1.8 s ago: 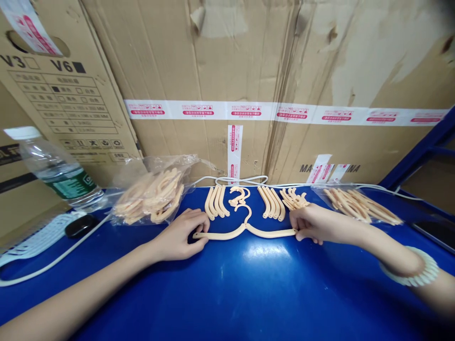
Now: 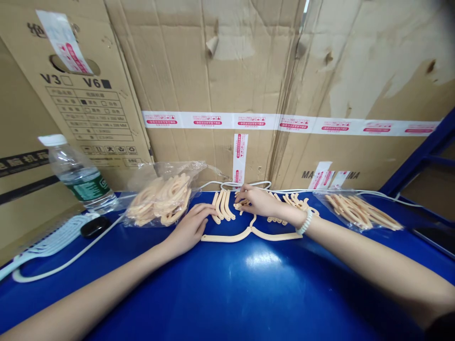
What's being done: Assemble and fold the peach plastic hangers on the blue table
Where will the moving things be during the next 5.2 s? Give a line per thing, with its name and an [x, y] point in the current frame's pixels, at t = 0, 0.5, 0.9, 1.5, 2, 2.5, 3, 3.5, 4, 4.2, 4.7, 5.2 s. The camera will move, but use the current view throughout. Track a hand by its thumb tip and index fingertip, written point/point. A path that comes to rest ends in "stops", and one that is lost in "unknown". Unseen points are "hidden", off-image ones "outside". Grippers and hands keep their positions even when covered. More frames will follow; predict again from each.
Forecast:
peach hanger hook: [240, 194] [240, 188] [271, 211] [267, 219] [270, 227] [263, 228] [267, 231] [265, 234] [241, 224] [243, 224] [240, 227] [237, 241]
peach hanger arm: [214, 207] [213, 209] [212, 206] [234, 232] [227, 243] [230, 256] [233, 256] [231, 237] [224, 232] [226, 232] [223, 232] [221, 236]
left hand: [207, 218]/[220, 217] [210, 218]/[219, 220] [211, 213]/[217, 219] [244, 248]/[237, 215] [247, 251]/[238, 248] [249, 257]/[240, 256] [250, 261]/[242, 259] [248, 255]/[239, 240] [254, 254]/[241, 245] [255, 256]/[242, 246] [253, 256]/[239, 244] [253, 254]/[244, 246]
right hand: [240, 208]/[235, 204] [246, 192]/[245, 191] [270, 214]/[264, 207] [264, 243]/[269, 240] [261, 247]/[256, 245] [258, 249]/[257, 251] [256, 250]/[260, 253] [253, 256]/[260, 257] [273, 216]/[266, 211] [273, 219]/[267, 219] [277, 218]/[266, 216] [264, 243]/[260, 218]

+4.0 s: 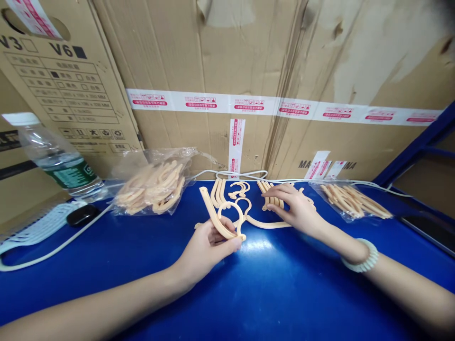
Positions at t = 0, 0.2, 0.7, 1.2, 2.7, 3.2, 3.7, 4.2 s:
peach hanger hook: [234, 212] [236, 212] [232, 215] [230, 229] [231, 196] [244, 203] stops
peach hanger arm: [216, 220] [218, 220] [215, 220] [213, 224] [203, 207] [218, 230] [220, 235] [222, 232]
peach hanger arm: [266, 196] [265, 195] [262, 202] [261, 202] [264, 223] [271, 231] stops
left hand: [247, 241]/[234, 232] [248, 243]/[235, 234] [246, 243]/[233, 232] [247, 241]/[237, 234] [232, 222]/[221, 218] [213, 228]/[205, 227] [214, 230]/[209, 231] [214, 228]/[213, 228]
right hand: [267, 205]/[261, 199] [267, 208]/[262, 208] [272, 206]/[260, 204] [257, 230]/[255, 206] [272, 230]/[272, 220] [289, 227]/[293, 228] [288, 233]/[293, 230] [293, 229]/[291, 221]

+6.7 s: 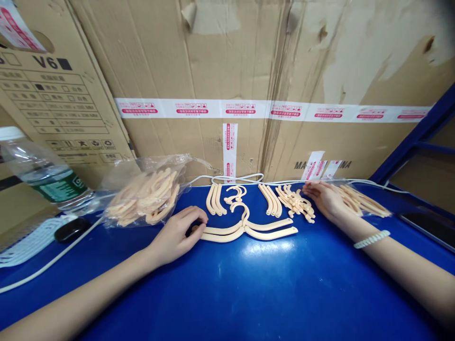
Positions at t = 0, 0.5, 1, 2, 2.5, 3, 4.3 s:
peach hanger hook: [239, 189] [239, 189] [239, 189] [247, 169] [259, 243] [256, 219] [257, 224]
peach hanger arm: [208, 200] [208, 200] [208, 200] [200, 202] [230, 243] [224, 242] [216, 258]
left hand: [203, 223]/[207, 226] [201, 219]/[211, 213] [199, 210]/[213, 203] [196, 207]/[204, 214] [234, 251]/[232, 252] [233, 257]/[212, 202] [234, 257]/[230, 264]
right hand: [309, 178]/[307, 183] [306, 181]/[306, 185] [280, 179]/[277, 181] [243, 171]/[239, 178] [266, 231]/[250, 234] [249, 245]/[261, 232] [248, 246]/[252, 247]

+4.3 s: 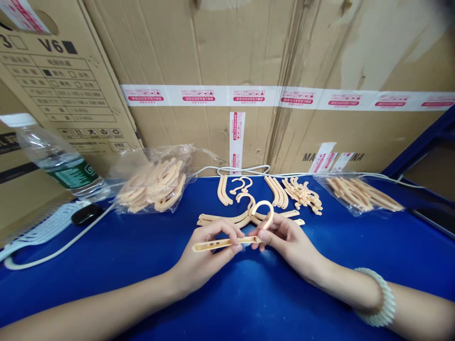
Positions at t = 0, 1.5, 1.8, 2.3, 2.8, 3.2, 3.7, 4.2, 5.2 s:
peach hanger hook: [265, 212] [247, 207] [247, 208] [233, 212] [230, 225] [232, 227] [235, 230] [231, 210] [250, 205]
peach hanger arm: [224, 243] [221, 219] [220, 218] [218, 217] [221, 221] [223, 224] [222, 226] [213, 217] [224, 237]
peach hanger arm: [275, 192] [275, 188] [278, 185] [266, 192] [278, 212] [268, 218] [270, 224] [275, 229] [277, 235]
left hand: [241, 243]/[238, 249] [246, 237]/[235, 224] [248, 237]/[236, 224] [247, 238]/[234, 225] [245, 240]/[239, 228] [247, 246]/[242, 238] [247, 249]/[240, 239] [241, 241]/[230, 228] [220, 232]/[215, 235]
right hand: [255, 233]/[259, 234] [276, 201]/[271, 199] [283, 183]/[277, 184] [279, 203]/[283, 187] [259, 232]/[259, 222] [254, 245]/[252, 229] [250, 251]/[254, 245] [266, 243]/[269, 234] [291, 235]/[295, 233]

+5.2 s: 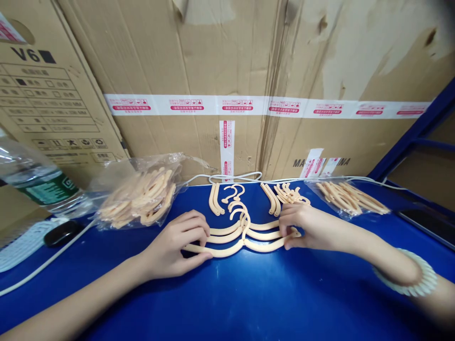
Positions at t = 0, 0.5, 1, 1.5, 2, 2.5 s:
left hand: [210, 248]/[204, 251] [212, 251]/[222, 238] [210, 250]/[215, 252] [208, 244]/[212, 248] stops
right hand: [284, 245]/[288, 244] [280, 244]/[273, 228] stops

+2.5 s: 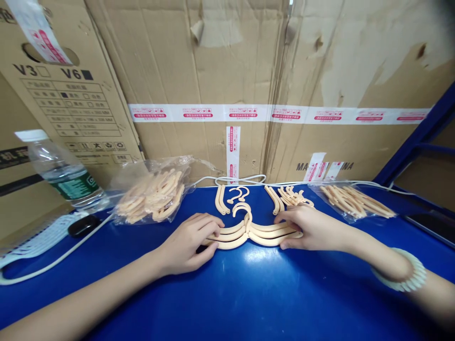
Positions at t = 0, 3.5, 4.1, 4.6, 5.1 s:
peach hanger hook: [235, 198] [235, 198] [237, 196] [239, 184] [278, 213]
peach hanger arm: [217, 200] [217, 200] [217, 203] [223, 197] [243, 235]
left hand: [215, 241]/[219, 242] [198, 237]/[211, 235] [219, 211]/[222, 211] [219, 197]/[226, 200] [242, 251]/[249, 253]
right hand: [282, 245]/[276, 228] [275, 188]/[265, 189] [238, 200]/[239, 197] [245, 185]/[247, 184] [278, 225]/[277, 220]

